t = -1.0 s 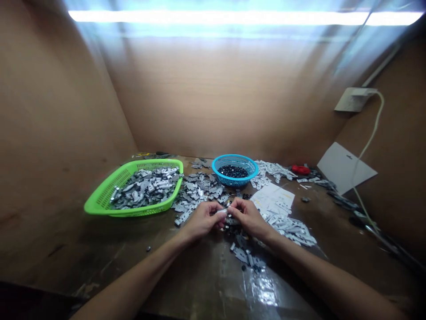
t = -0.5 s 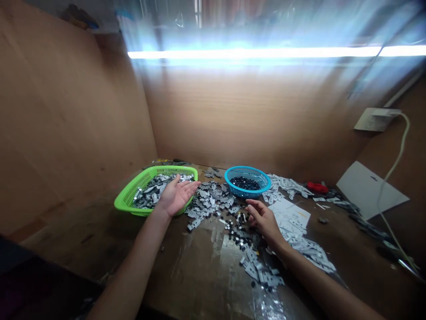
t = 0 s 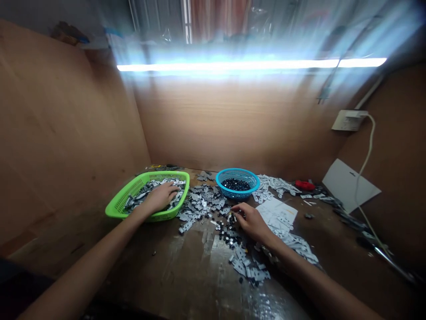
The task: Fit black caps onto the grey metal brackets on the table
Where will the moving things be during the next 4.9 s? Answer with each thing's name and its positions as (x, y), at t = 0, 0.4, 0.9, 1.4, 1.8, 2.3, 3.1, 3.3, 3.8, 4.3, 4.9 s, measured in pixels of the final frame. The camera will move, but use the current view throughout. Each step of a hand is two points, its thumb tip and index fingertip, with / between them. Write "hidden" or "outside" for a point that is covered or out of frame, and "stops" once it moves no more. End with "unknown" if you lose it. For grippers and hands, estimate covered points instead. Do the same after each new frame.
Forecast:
grey metal bracket: hidden hidden (230, 216) (226, 218) (230, 226) (229, 225) (228, 219) (226, 216) stops
left hand: (179, 193)/(180, 190) (178, 185)/(178, 177) (232, 222)/(231, 223) (222, 217)/(221, 218) (225, 225)/(223, 227) (227, 223)/(225, 229) (224, 219)/(222, 226) (221, 216)/(219, 222) (221, 215)/(219, 221) (220, 214)/(218, 218) (222, 216)/(220, 222)
right hand: (237, 214)/(233, 211) (227, 205)/(220, 205) (237, 219)/(234, 219) (244, 227)/(242, 226) (246, 222)/(243, 214) (237, 226)/(237, 225) (247, 219)/(244, 217) (243, 218)/(238, 215) (244, 218)/(241, 215) (236, 226)/(233, 226) (249, 211)/(246, 211)

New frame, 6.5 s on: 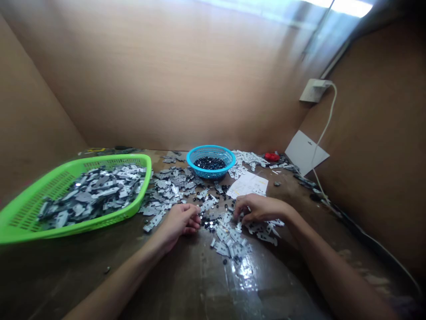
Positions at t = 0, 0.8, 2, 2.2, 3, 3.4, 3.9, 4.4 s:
grey metal bracket: (207, 206) (213, 218) (213, 219) (212, 218) (211, 220) (212, 221) (211, 219) (211, 215)
flat grey metal plate: hidden (228, 203) (230, 193) (231, 189) (215, 213) stops
left hand: (201, 209)/(200, 215) (208, 219)/(206, 225) (207, 220)/(206, 226) (208, 219)/(205, 225) (208, 217)/(205, 224) (207, 218)/(206, 224) (206, 216)/(205, 222) (206, 214)/(204, 221)
right hand: (244, 223)/(236, 219) (226, 203)/(219, 202) (230, 197)/(224, 193) (232, 193)/(226, 191) (223, 208)/(222, 206) (221, 210)/(222, 208) (221, 208)/(220, 207) (221, 208)/(220, 215)

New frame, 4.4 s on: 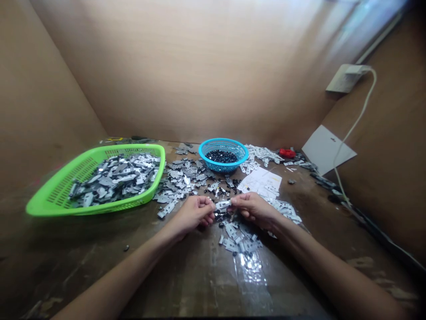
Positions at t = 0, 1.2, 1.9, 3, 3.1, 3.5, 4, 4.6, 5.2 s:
grey metal bracket: hidden hidden hidden hidden hidden (199, 189) (223, 210) stops
left hand: (218, 206)/(215, 212) (222, 206)/(222, 210) (224, 210)/(224, 214) (188, 186)/(190, 185) (191, 186)/(193, 185) (201, 187)/(200, 183) (218, 208)/(214, 211) (221, 210)/(215, 214) (219, 208)/(214, 210)
right hand: (233, 201)/(231, 208) (225, 207)/(225, 211) (227, 205)/(229, 211) (234, 204)/(227, 202) (230, 207)/(224, 205) (215, 202)/(211, 202) (243, 203)/(236, 201) (234, 210)/(231, 207) (231, 214)/(229, 211)

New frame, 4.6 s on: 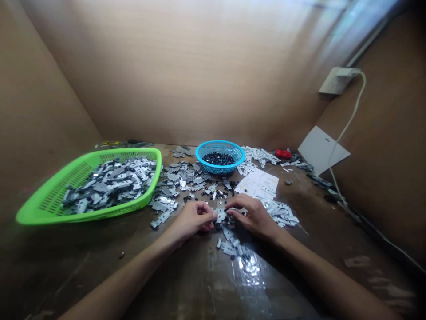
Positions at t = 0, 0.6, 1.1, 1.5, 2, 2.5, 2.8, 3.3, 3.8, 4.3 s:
grey metal bracket: (220, 215) (218, 214) (222, 212) (222, 208) (211, 200) (215, 206) (220, 214) (217, 220) (221, 213) (221, 213)
flat grey metal plate: hidden hidden hidden hidden hidden hidden hidden hidden (259, 206) (245, 202)
left hand: (218, 213)/(213, 218) (216, 211)/(212, 214) (218, 210)/(214, 212) (216, 210)/(213, 216) (208, 202)/(205, 206) (211, 207)/(208, 211) (217, 216)/(215, 222) (220, 220)/(218, 226) (217, 215)/(214, 221) (217, 215)/(214, 221)
right hand: (231, 213)/(228, 210) (229, 217)/(226, 214) (231, 206)/(234, 215) (233, 202)/(234, 211) (228, 220)/(228, 217) (236, 216)/(234, 213) (231, 217)/(231, 213) (223, 228)/(222, 222) (266, 203)/(258, 205) (254, 202)/(250, 198)

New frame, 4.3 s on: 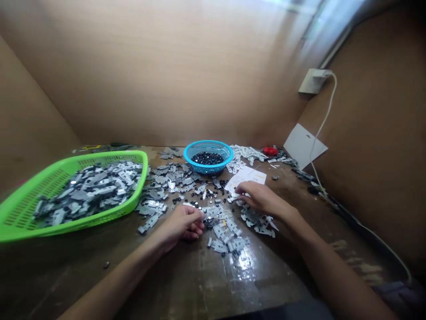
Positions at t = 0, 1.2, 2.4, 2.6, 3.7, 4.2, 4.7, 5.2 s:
flat grey metal plate: (234, 199) (212, 210) stops
left hand: (206, 215)/(204, 220) (209, 217)/(206, 225) (208, 217)/(206, 225) (208, 218)/(205, 226) (207, 210)/(205, 213) (213, 220)/(213, 223) (212, 217)/(212, 220) (212, 213)/(212, 217)
right hand: (242, 199)/(238, 195) (221, 207)/(221, 207) (222, 207)/(220, 209) (220, 208)/(219, 208) (221, 206)/(223, 213) (216, 213)/(218, 219) (216, 210)/(216, 218) (215, 210)/(218, 215)

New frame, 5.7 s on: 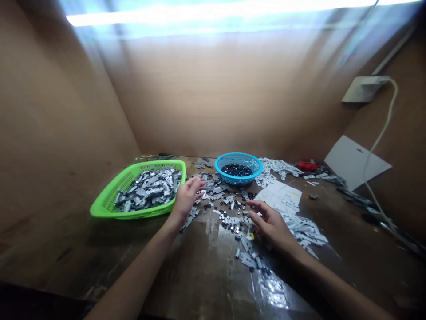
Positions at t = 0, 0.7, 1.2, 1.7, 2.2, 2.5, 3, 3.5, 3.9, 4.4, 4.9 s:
grey metal bracket: hidden (208, 200) (243, 216) (241, 221) (240, 224) (235, 222) (236, 223) (236, 223) (238, 222) stops
handful of black caps: hidden hidden hidden hidden hidden (225, 169) (236, 162) (235, 202) (243, 206) stops
left hand: (198, 179)/(203, 177) (206, 199)/(210, 195) (238, 219)/(238, 210) (240, 223)/(236, 226) (238, 225)/(233, 228) (237, 224)/(232, 227) (236, 223)/(231, 227) (233, 226)/(230, 229) (233, 222)/(230, 227) stops
right hand: (252, 213)/(248, 203) (265, 205)/(258, 198) (253, 223)/(247, 206) (250, 220)/(247, 220) (237, 167)/(237, 164) (225, 178)/(223, 170) (232, 161)/(233, 161) (236, 210)/(235, 204) (257, 205)/(250, 201) (262, 207)/(255, 202) (262, 208)/(255, 199)

